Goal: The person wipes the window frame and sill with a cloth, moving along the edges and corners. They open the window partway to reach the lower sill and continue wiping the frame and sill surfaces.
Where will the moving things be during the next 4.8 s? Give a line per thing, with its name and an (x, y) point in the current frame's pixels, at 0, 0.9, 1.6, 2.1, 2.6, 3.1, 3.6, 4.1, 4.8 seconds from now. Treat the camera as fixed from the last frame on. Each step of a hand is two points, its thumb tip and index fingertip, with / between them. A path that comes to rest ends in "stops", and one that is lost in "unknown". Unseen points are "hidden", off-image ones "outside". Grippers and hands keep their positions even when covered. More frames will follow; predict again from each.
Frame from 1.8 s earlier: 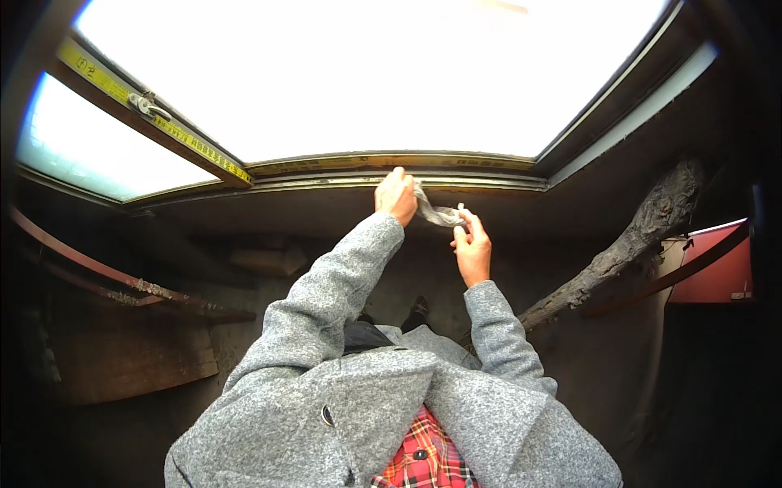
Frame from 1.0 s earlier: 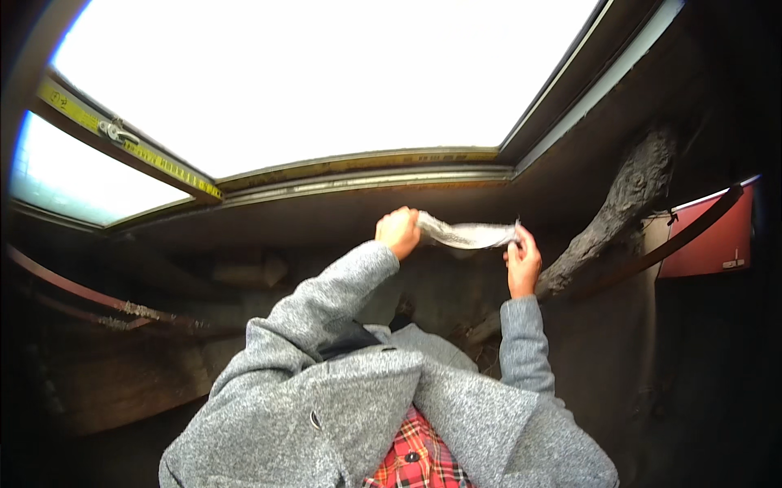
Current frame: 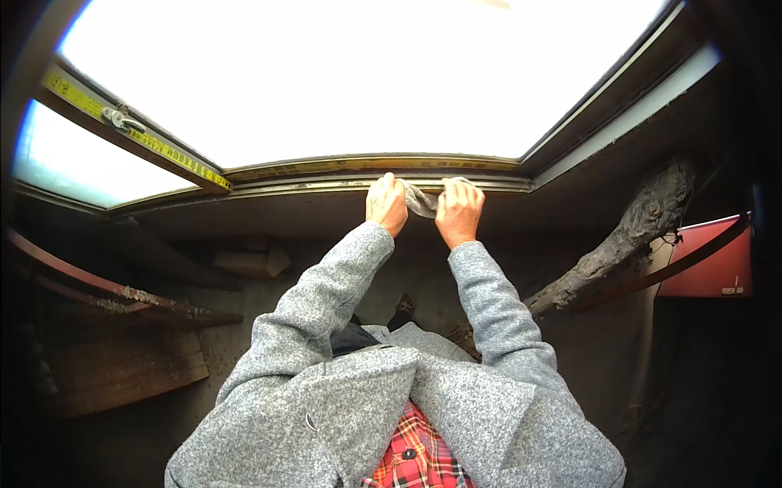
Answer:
grey cleaning cloth: (422, 201) (358, 249) (480, 232) (499, 199) (489, 193) (483, 192) (477, 184) (452, 238) (497, 196)
left hand: (398, 196)/(399, 192) (311, 241)/(321, 239) (446, 209)/(457, 210) (483, 198)/(488, 203) (474, 190)/(476, 191) (463, 194)/(462, 188) (463, 185)/(464, 186) (419, 229)/(427, 234) (475, 196)/(479, 206)
right hand: (444, 194)/(447, 182) (407, 245)/(403, 240) (531, 243)/(537, 234) (504, 212)/(524, 189) (499, 194)/(530, 173) (500, 191)/(519, 180) (495, 185)/(496, 184) (488, 239)/(485, 231) (505, 211)/(520, 189)

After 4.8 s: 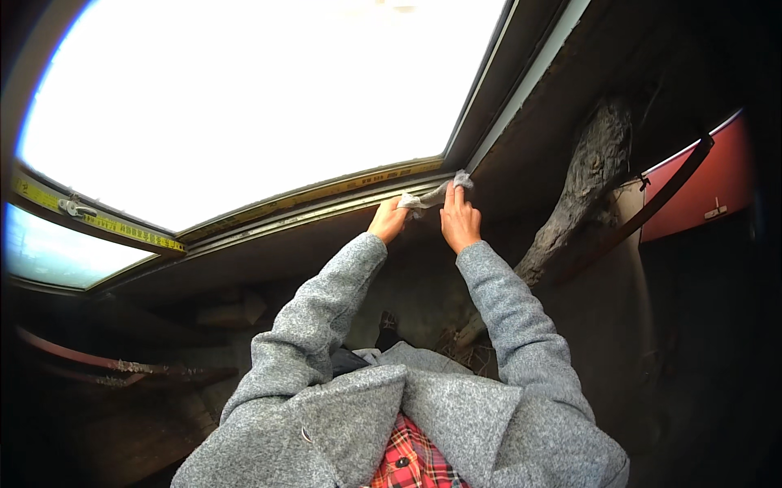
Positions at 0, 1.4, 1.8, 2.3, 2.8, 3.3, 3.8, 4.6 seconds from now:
grey cleaning cloth: (431, 196) (393, 212) (378, 199) (361, 272) (263, 273) (217, 332) (285, 332) (342, 280)
left hand: (408, 202)/(415, 211) (359, 208)/(369, 207) (367, 198)/(368, 199) (332, 261)/(334, 253) (191, 251)/(192, 238) (131, 239)/(112, 206) (102, 207)/(94, 187) (107, 194)/(107, 195)
right hand: (445, 209)/(453, 182) (429, 201)/(439, 185) (389, 201)/(390, 195) (400, 246)/(395, 243) (309, 245)/(295, 233) (225, 297)/(212, 288) (279, 285)/(267, 277) (354, 231)/(348, 199)

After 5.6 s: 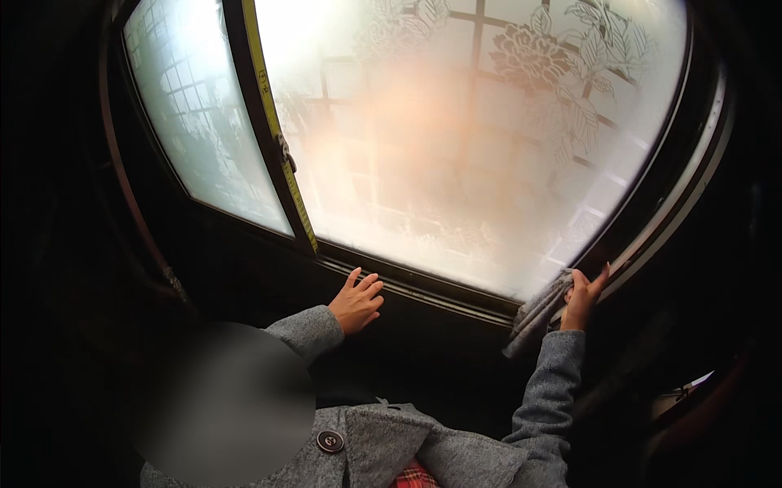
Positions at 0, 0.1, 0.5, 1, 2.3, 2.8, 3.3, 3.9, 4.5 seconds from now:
grey cleaning cloth: (538, 312) (533, 310) (499, 307) (398, 295) (392, 329) (344, 301) (330, 300) (331, 299) (353, 304)
sliding window sash with floral frosted glass: (458, 134) (449, 146) (420, 148) (328, 126) (320, 175) (320, 177) (314, 176) (305, 175) (309, 186)
left hand: (375, 314)/(377, 301) (380, 316)/(383, 303) (400, 336)/(406, 322) (381, 322)/(377, 311) (360, 293)/(382, 265) (339, 243)/(364, 224) (312, 249)/(330, 219) (306, 248)/(324, 217) (319, 270)/(321, 268)
right hand: (575, 271)/(602, 260) (568, 270)/(595, 256) (520, 258)/(549, 233) (399, 242)/(432, 200) (447, 316)/(443, 297) (361, 320)/(358, 304) (355, 316)/(352, 304) (356, 319)/(354, 306) (399, 323)/(395, 313)

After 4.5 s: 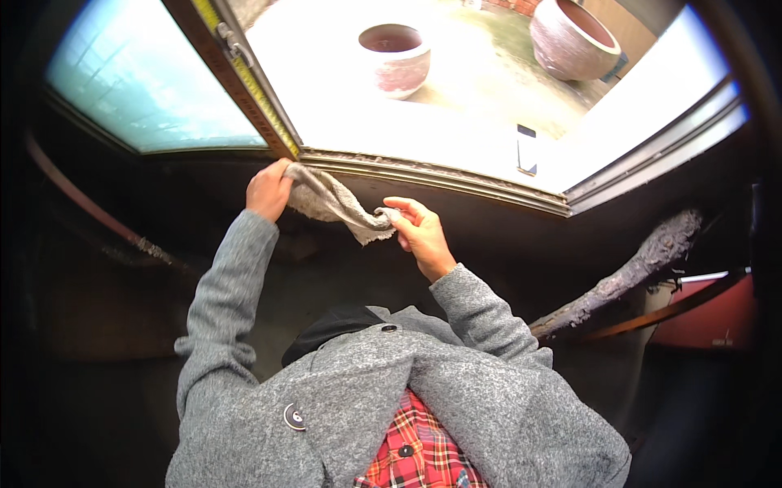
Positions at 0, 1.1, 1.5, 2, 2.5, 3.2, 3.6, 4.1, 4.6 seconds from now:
grey cleaning cloth: (335, 201) (472, 244) (404, 239) (376, 197) (358, 185) (397, 187) (431, 196) (470, 202) (503, 202)
left hand: (290, 172)/(292, 169) (399, 227)/(400, 227) (331, 225)/(349, 213) (335, 180)/(319, 168) (331, 162)/(321, 176) (368, 166)/(358, 173) (407, 174)/(396, 179) (450, 187)/(439, 187) (472, 194)/(469, 182)
right hand: (390, 215)/(384, 204) (533, 239)/(518, 224) (464, 225)/(452, 209) (406, 206)/(413, 186) (370, 189)/(381, 172) (431, 187)/(419, 179) (475, 199)/(460, 190) (518, 212)/(507, 203) (541, 219)/(537, 214)

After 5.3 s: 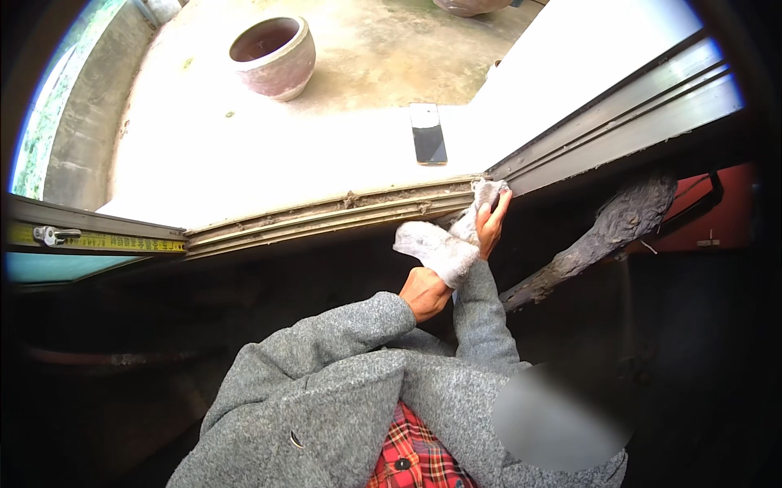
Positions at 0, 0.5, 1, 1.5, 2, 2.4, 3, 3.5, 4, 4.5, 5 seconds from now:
grey cleaning cloth: (450, 242) (451, 237) (448, 213) (424, 212) (369, 211) (352, 212) (341, 211) (250, 148) (240, 66) (277, 81) (291, 102)
left hand: (448, 287)/(462, 265) (447, 275)/(461, 249) (436, 248)/(441, 227) (414, 240)/(407, 207) (334, 216)/(333, 222) (331, 209)/(334, 214) (331, 210)/(335, 210) (235, 139)/(244, 138) (191, 62)/(204, 64) (212, 97)/(218, 98) (234, 110)/(242, 112)
right hand: (486, 203)/(511, 190) (473, 199)/(481, 191) (492, 191)/(494, 186) (458, 184)/(461, 186) (401, 192)/(404, 193) (361, 197)/(364, 198) (346, 194)/(348, 201) (270, 114)/(265, 118) (273, 20)/(275, 23) (341, 30)/(340, 32) (353, 57)/(356, 60)

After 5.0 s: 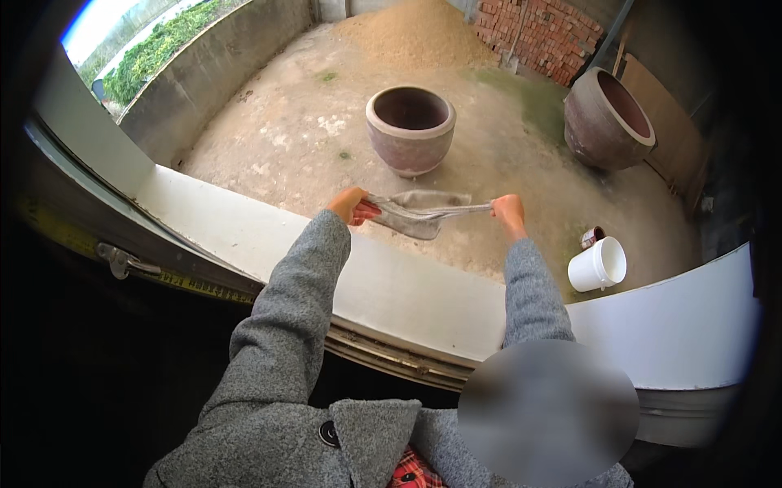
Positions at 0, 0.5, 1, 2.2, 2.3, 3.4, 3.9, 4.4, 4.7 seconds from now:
grey cleaning cloth: (419, 212) (427, 184) (430, 176) (464, 454) (478, 428) (352, 330) (337, 313) (328, 278) (405, 135)
left hand: (364, 187)/(371, 195) (359, 162)/(372, 164) (361, 154)/(374, 158) (390, 432)/(424, 425) (415, 422)/(438, 413) (320, 313)/(318, 311) (331, 303)/(329, 306) (303, 241)/(319, 241) (334, 113)/(357, 109)
right hand: (493, 196)/(493, 199) (501, 168)/(497, 172) (507, 178)/(501, 180) (599, 444)/(603, 425) (568, 427)/(567, 416) (392, 343)/(393, 335) (339, 307)/(344, 306) (356, 250)/(343, 240) (466, 108)/(456, 101)

